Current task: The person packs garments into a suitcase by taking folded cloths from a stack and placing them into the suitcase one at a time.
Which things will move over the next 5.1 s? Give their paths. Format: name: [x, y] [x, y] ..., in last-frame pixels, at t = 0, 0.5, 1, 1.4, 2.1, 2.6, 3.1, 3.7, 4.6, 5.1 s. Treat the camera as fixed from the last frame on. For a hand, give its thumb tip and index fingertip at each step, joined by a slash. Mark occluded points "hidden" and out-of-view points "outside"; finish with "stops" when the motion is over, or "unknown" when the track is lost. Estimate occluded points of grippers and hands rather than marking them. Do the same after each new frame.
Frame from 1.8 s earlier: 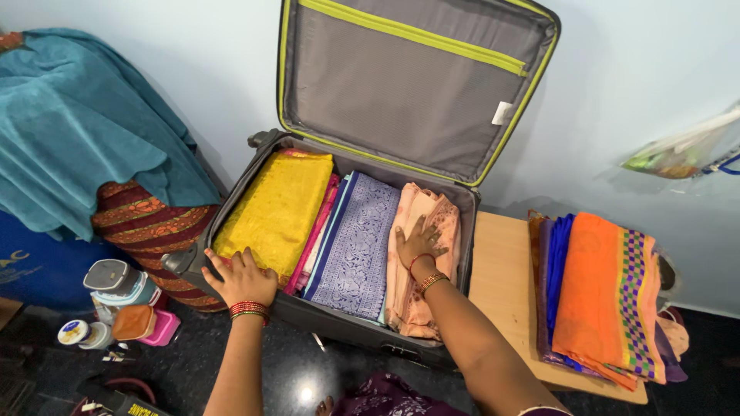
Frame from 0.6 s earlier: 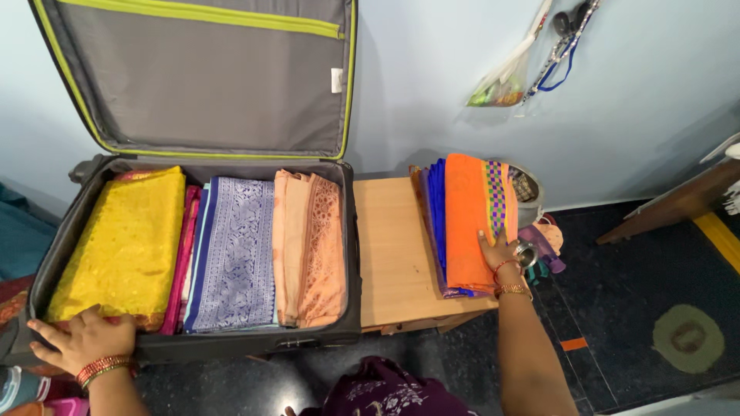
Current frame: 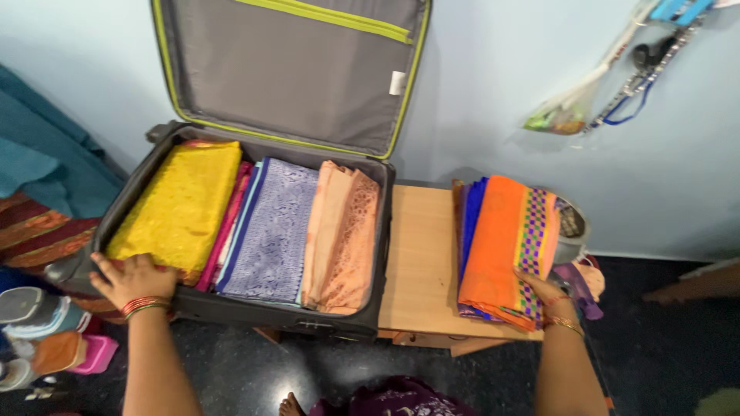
orange saree with checkered border: [509, 250] [484, 206] [255, 191] [224, 221] [231, 219] [231, 222] [198, 203] stops
purple saree with blue edge: [472, 231] [472, 231] [472, 231] [472, 231] [472, 231] [472, 231] [472, 231] [496, 247] [458, 206] [294, 190]
left hand: [169, 267]/[145, 260] [172, 265]/[150, 258] [174, 264]/[153, 255] [159, 265]/[148, 260] [307, 223]/[302, 195] [311, 228]/[304, 196] [315, 229]/[306, 196] [314, 237]/[305, 204] [305, 222]/[304, 206] [243, 192]/[262, 184]
right hand: [514, 267]/[518, 272] [505, 223]/[500, 214] [303, 216]/[306, 209] [265, 240]/[277, 238] [285, 267]/[311, 280] [289, 268]/[306, 278] [452, 261]/[482, 260] [458, 284]/[485, 261] [482, 223]/[481, 201] [309, 232]/[304, 208]

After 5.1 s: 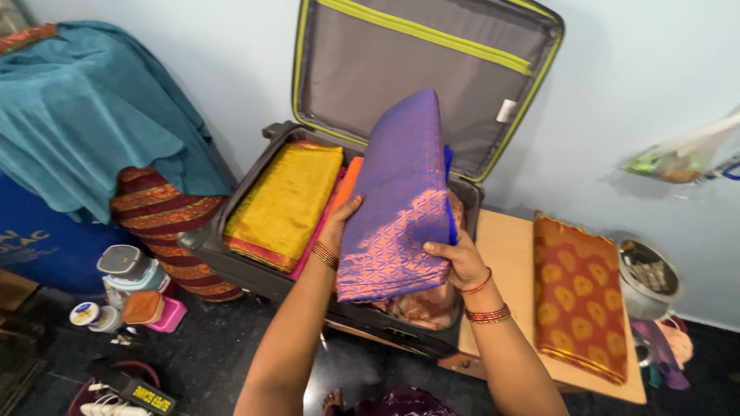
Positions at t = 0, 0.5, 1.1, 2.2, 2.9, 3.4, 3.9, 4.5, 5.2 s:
purple saree with blue edge: [399, 202] [311, 202] [284, 197] [281, 200] [289, 198] [288, 202] [283, 203] [288, 198] [288, 204]
left hand: [357, 197]/[370, 192] [284, 189]/[276, 171] [315, 184]/[310, 161] [337, 175]/[329, 154] [313, 232]/[291, 195] [311, 250]/[283, 204] [305, 258]/[282, 201] [308, 260]/[283, 202] [377, 264]/[344, 221]
right hand: [427, 247]/[421, 222] [328, 239]/[335, 226] [304, 239]/[322, 216] [310, 237]/[331, 221] [325, 200]/[332, 190] [305, 182]/[321, 158] [300, 167]/[321, 147] [312, 195]/[324, 173] [377, 222]/[392, 201]

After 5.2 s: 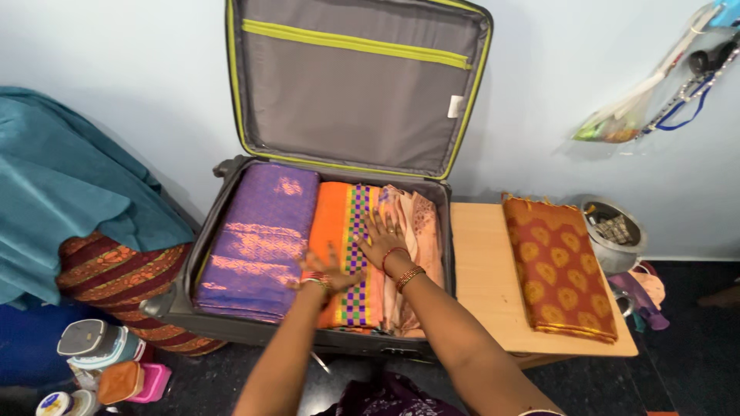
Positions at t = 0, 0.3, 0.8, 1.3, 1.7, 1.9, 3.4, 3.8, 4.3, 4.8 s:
red saree with gold paisley pattern: [557, 267] [557, 267] [557, 267] [559, 265] [555, 265] [558, 266] [507, 265] [532, 272] [516, 273] [513, 271]
left hand: [365, 281]/[322, 244] [390, 278]/[350, 239] [396, 275]/[350, 237] stops
right hand: [356, 238]/[365, 213] [381, 252]/[378, 231] [513, 266]/[538, 257] [525, 296]/[559, 273] [572, 292]/[608, 291] [579, 297]/[599, 297] [571, 294]/[585, 300] [573, 279]/[587, 275] [509, 264]/[511, 255] [570, 297]/[604, 301]

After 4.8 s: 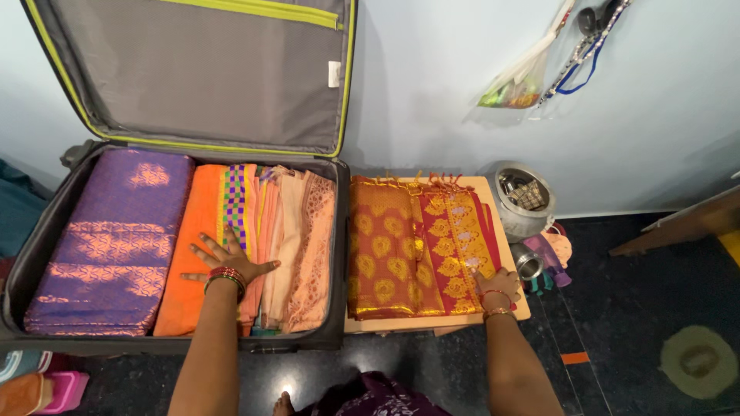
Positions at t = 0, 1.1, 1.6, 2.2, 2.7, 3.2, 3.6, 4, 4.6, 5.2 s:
red saree with gold paisley pattern: [422, 247] [410, 249] [406, 252] [404, 250] [401, 255] [406, 259] [433, 238] [344, 180] [266, 242] [267, 242]
left hand: [280, 267]/[226, 227] [278, 266]/[225, 227] [276, 268]/[222, 228] [278, 268]/[223, 227] [277, 269]/[222, 229] [277, 271]/[222, 228] [276, 271]/[224, 230] [232, 244]/[234, 231] [226, 261]/[224, 240] [258, 281]/[225, 232]
right hand: [469, 270]/[502, 272] [410, 272]/[419, 263] [398, 238]/[431, 225] [401, 241]/[409, 230] [360, 275]/[389, 240] [379, 256]/[391, 233] [445, 229]/[451, 214] [373, 188]/[368, 178] [308, 232]/[318, 220] [279, 258]/[303, 228]

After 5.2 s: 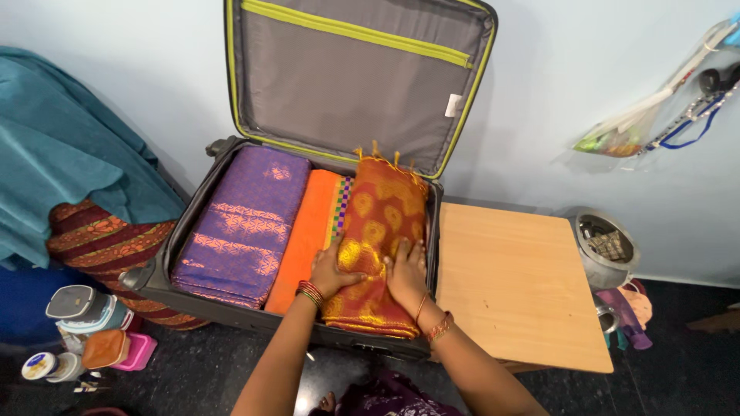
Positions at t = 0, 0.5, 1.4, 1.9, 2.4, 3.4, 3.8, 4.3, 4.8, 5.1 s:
red saree with gold paisley pattern: [378, 245] [381, 249] [380, 257] [382, 262] [380, 266] [379, 261] [381, 262] [381, 257] [389, 254] [394, 255]
left hand: [363, 279]/[338, 229] [366, 280]/[343, 235] [364, 282]/[343, 239] [364, 281]/[345, 240] [363, 284]/[345, 242] [364, 283]/[345, 241] [364, 281]/[347, 240] [362, 281]/[346, 241] [373, 303]/[332, 277] [376, 302]/[339, 285]
right hand: [381, 261]/[405, 238] [392, 334]/[395, 307] [365, 201]/[374, 179] [368, 197]/[380, 188] [373, 187]/[383, 196] [374, 190]/[387, 184] [381, 207]/[396, 196] [367, 284]/[385, 250] [383, 277]/[387, 257] [390, 277]/[391, 260]

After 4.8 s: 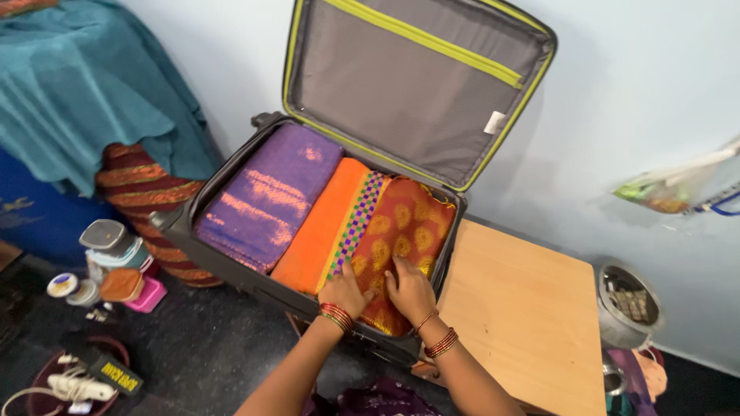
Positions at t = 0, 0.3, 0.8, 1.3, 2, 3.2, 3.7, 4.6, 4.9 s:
red saree with gold paisley pattern: [399, 252] [404, 254] [414, 258] [401, 263] [393, 256] [401, 254] stops
left hand: [373, 295]/[340, 262] [376, 296]/[345, 272] [372, 285]/[348, 272] [361, 251]/[361, 236] [376, 195]/[376, 181] [383, 263]/[366, 234] [369, 290]/[350, 271] [231, 212]/[205, 188] [233, 206]/[209, 187]
right hand: [388, 272]/[396, 254] [394, 274]/[399, 258] [389, 277]/[403, 255] [398, 274]/[404, 259] [406, 275]/[405, 258] [407, 275]/[407, 266] [410, 275]/[409, 265] [387, 274]/[405, 247] [351, 259]/[376, 230]

